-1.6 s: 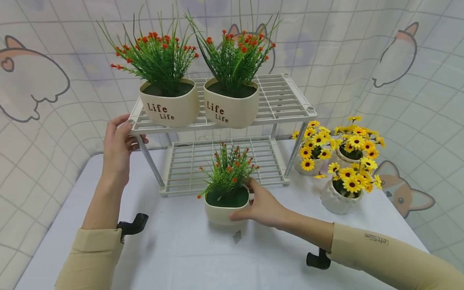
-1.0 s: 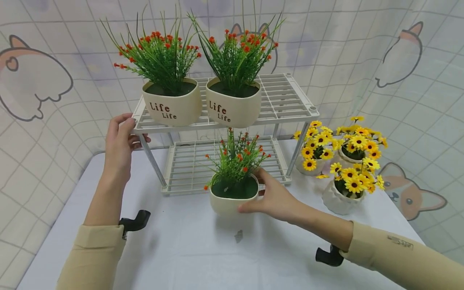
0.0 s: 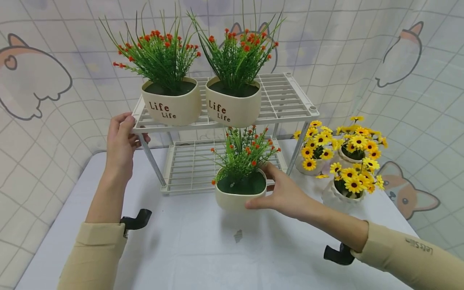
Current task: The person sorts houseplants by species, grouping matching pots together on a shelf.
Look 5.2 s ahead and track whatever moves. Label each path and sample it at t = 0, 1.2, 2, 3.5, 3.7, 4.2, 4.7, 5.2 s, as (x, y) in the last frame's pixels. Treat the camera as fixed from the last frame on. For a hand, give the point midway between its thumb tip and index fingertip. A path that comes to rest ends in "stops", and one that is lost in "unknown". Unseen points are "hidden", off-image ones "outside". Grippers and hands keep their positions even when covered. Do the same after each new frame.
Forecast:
plain cream oval pot with red flowers: (241, 187) (246, 177) (248, 176) (288, 127) (301, 108) (292, 105) (275, 112) (263, 105)
cream 'Life' pot with red flowers and long leaves: (233, 93) (233, 93) (233, 93) (233, 93) (233, 93) (233, 93) (228, 91) (222, 85)
right hand: (247, 182) (252, 173) (255, 172) (299, 126) (311, 111) (302, 105) (286, 112) (272, 105)

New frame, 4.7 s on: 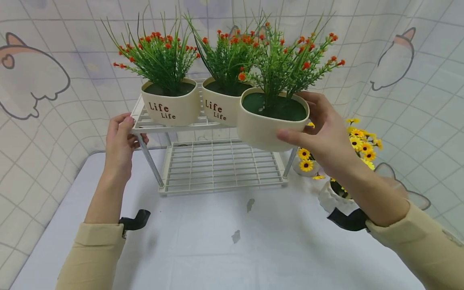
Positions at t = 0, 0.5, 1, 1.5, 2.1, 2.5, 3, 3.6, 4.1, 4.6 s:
plain cream oval pot with red flowers: (273, 114) (261, 106) (288, 87) (285, 84) stops
cream 'Life' pot with red flowers: (171, 94) (171, 94) (171, 94) (170, 92) (166, 90) stops
left hand: (136, 117) (138, 117) (148, 114) (155, 109) (163, 93) (152, 96) (132, 114) (135, 119) stops
right hand: (284, 113) (270, 107) (296, 90) (291, 85) (294, 91) (315, 106) (340, 141) (366, 165) (357, 184) unknown

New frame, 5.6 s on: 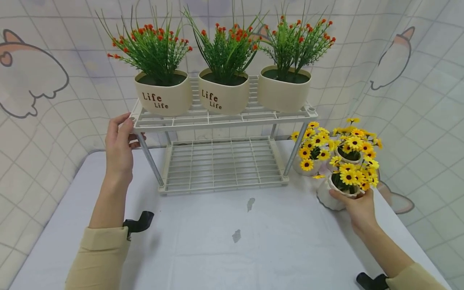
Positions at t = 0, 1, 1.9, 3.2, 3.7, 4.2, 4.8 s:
white round pot of yellow daisies: (342, 184) (315, 181) (279, 171) (251, 171) (244, 171) (226, 169) (198, 167)
right hand: (341, 181) (314, 179) (280, 170) (254, 168) (246, 170) (229, 169) (205, 167)

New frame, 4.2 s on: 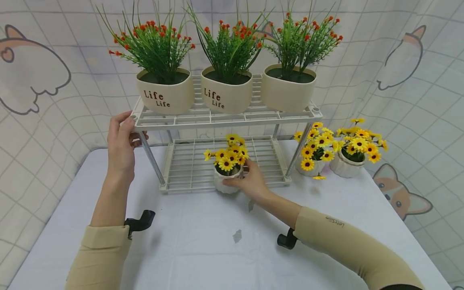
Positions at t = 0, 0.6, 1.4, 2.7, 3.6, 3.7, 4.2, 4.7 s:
white round pot of yellow daisies: (228, 169) (199, 166) (181, 160) stops
right hand: (231, 169) (206, 167) (193, 163) (246, 180) (295, 159) (301, 157) (332, 156) (330, 160)

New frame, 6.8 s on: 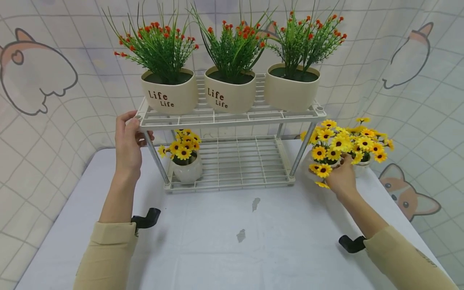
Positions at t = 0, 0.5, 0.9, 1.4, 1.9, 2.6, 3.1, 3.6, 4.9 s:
white round pot of drooping yellow daisies: (326, 155) (319, 165) (309, 169) (275, 172) (260, 166) (248, 165) (248, 164) (242, 161) (231, 157)
right hand: (326, 158) (319, 165) (309, 173) (281, 175) (267, 170) (260, 173) (255, 171) (252, 169) (238, 163)

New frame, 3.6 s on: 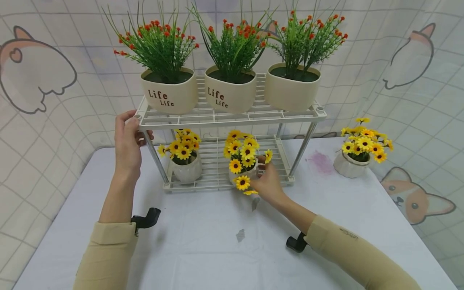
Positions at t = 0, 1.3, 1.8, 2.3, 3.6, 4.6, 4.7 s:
white round pot of drooping yellow daisies: (241, 160) (230, 157) stops
right hand: (251, 169) (238, 163) (244, 168) (262, 171) (295, 163) (348, 158) (349, 158)

